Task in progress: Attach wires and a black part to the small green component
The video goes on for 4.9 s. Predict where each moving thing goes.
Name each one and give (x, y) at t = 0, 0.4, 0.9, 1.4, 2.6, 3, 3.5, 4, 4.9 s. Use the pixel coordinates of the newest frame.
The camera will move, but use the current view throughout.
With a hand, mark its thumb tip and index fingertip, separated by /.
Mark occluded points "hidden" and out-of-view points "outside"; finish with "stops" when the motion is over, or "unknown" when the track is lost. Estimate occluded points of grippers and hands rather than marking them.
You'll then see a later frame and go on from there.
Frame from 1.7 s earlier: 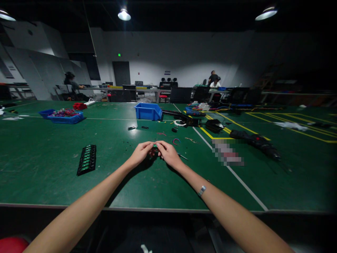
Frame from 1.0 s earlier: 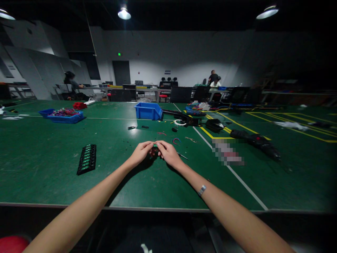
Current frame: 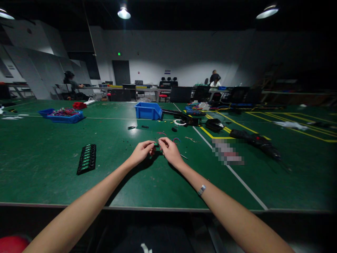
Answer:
left hand: (156, 145)/(158, 144) (155, 145)/(158, 145) (155, 145)/(158, 144) (154, 143)/(157, 145) (155, 149)/(158, 145) (155, 149)/(159, 145) (154, 150)/(158, 146) (155, 148)/(158, 148) (152, 142)/(151, 143)

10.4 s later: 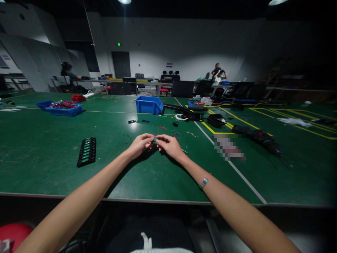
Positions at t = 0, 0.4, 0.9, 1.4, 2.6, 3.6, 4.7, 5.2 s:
left hand: (155, 139)/(154, 138) (156, 140)/(155, 139) (156, 140)/(155, 139) (156, 140)/(155, 139) (153, 138)/(152, 138) (157, 142)/(158, 137) (159, 147)/(158, 140) (159, 148)/(159, 141)

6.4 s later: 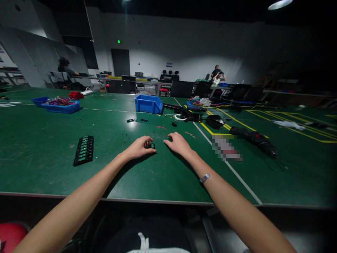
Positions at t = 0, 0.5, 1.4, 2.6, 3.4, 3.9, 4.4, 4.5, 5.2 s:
small screwdriver: (171, 139) (173, 136) (157, 137) (156, 139) (157, 140) (159, 138) (159, 138) (160, 138) (162, 134)
left hand: (156, 151)/(154, 143) (154, 152)/(153, 145) (155, 152)/(154, 145) (155, 152)/(153, 147) (155, 152)/(154, 146) (155, 152)/(155, 146) (154, 152)/(155, 146) (154, 152)/(155, 146) (149, 148)/(152, 145)
right hand: (165, 140)/(168, 138) (165, 122)/(167, 126) (155, 120)/(160, 128) (153, 123)/(157, 132) (155, 123)/(159, 132) (158, 122)/(162, 131) (158, 121)/(161, 131) (161, 119)/(163, 130) (159, 134)/(157, 131)

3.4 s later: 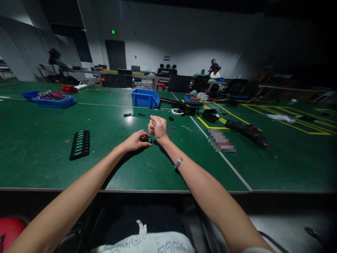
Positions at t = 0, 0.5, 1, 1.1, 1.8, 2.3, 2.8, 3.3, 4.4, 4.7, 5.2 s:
small black plastic cover: (141, 115) (141, 115) (141, 115) (141, 115) (141, 115) (141, 115) (141, 115) (140, 113) (154, 127) (150, 132) (149, 132)
left hand: (152, 145)/(151, 139) (152, 145)/(152, 139) (152, 145)/(152, 139) (151, 145)/(152, 139) (146, 141)/(149, 139) (145, 139)/(145, 139) (143, 137)/(144, 135) (143, 136)/(145, 136) (145, 138)/(149, 137) (148, 134)/(149, 131) (148, 135)/(147, 135)
right hand: (152, 116)/(156, 125) (155, 115)/(159, 124) (155, 114)/(158, 124) (158, 112)/(160, 123) (156, 128)/(154, 125) (154, 129)/(153, 128) (153, 124)/(148, 121) (141, 115)/(141, 113) (157, 124)/(158, 132) (153, 127)/(152, 133) (152, 135)/(152, 134)

